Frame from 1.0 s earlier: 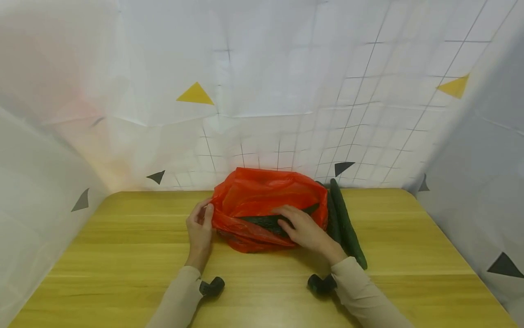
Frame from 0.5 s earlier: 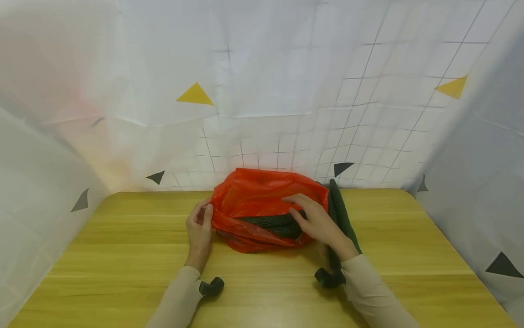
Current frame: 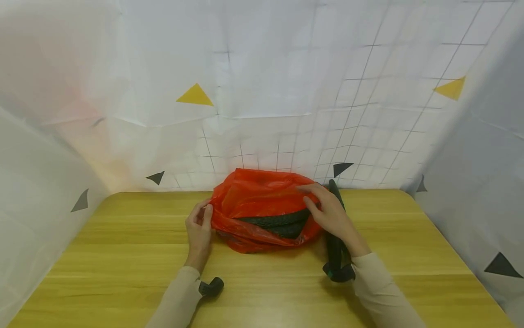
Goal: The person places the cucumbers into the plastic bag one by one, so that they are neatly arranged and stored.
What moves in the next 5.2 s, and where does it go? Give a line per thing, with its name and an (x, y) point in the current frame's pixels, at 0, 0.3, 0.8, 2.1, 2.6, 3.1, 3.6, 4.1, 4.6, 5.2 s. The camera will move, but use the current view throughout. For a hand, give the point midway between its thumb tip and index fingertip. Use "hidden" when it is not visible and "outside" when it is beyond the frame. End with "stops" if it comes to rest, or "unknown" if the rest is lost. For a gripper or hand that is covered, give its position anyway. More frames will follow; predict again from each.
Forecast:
long straight dark green cucumber: (341, 206) (341, 206) (341, 206) (341, 206) (341, 206) (346, 226) (347, 225) (346, 223) (346, 219) (349, 205)
right hand: (306, 195) (318, 189) (332, 185) (346, 201) (345, 206) (345, 210) (346, 211) (347, 209) (348, 201) (354, 187)

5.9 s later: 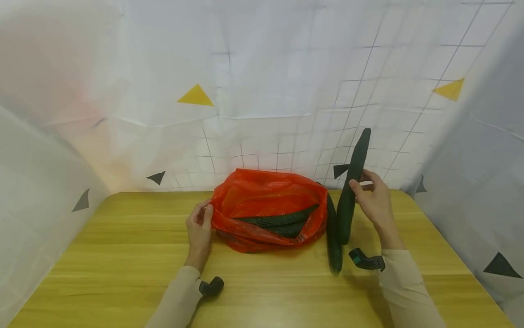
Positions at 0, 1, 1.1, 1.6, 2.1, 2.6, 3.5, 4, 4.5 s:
long straight dark green cucumber: (351, 187) (370, 163) (371, 162) (366, 161) (354, 162) (343, 166) (332, 173) (324, 177) (315, 183)
right hand: (361, 175) (375, 164) (376, 164) (366, 165) (352, 169) (341, 173) (331, 179) (327, 183) (320, 187)

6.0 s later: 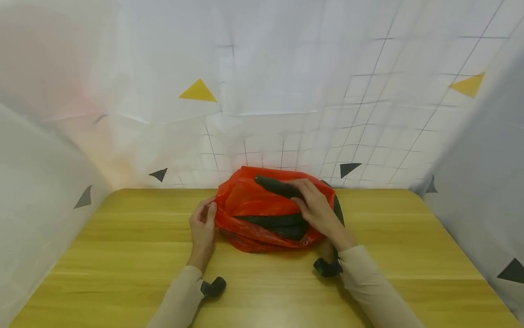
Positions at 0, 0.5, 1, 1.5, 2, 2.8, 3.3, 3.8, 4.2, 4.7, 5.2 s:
long straight dark green cucumber: (293, 191) (284, 195) (281, 199) (279, 202) (278, 205) stops
right hand: (294, 191) (287, 194) (284, 197) (281, 201) (280, 204) (280, 206) (280, 206) (280, 205) (281, 205) (281, 207) (288, 203)

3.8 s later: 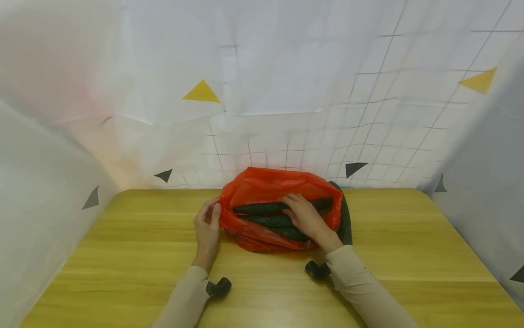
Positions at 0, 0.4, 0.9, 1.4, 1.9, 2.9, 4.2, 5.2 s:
right hand: (285, 206) (286, 206) (286, 207) (293, 203) (308, 194) (332, 184) (354, 183) (353, 201)

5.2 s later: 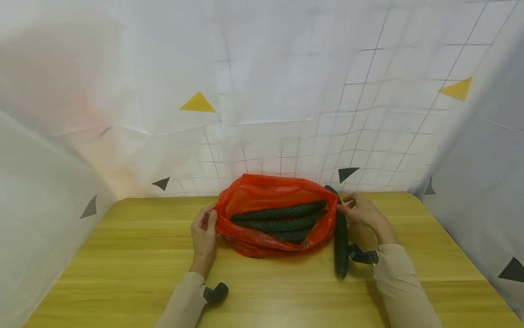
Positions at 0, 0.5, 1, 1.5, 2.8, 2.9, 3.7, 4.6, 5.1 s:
slightly curved dark green cucumber: (341, 231) (341, 231) (341, 231) (342, 230) (354, 204) (355, 201) (357, 182) (344, 175) (339, 174)
right hand: (345, 205) (344, 211) (343, 213) (346, 212) (362, 184) (363, 181) (367, 169) (355, 165) (348, 165)

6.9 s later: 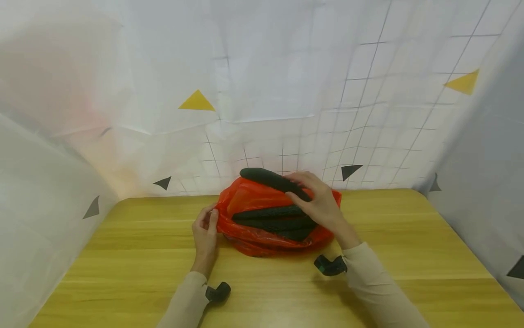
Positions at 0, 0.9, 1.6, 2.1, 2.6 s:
slightly curved dark green cucumber: (290, 187) (286, 192) (281, 201) (281, 206) (279, 209)
right hand: (292, 188) (289, 195) (284, 203) (282, 205) (279, 210)

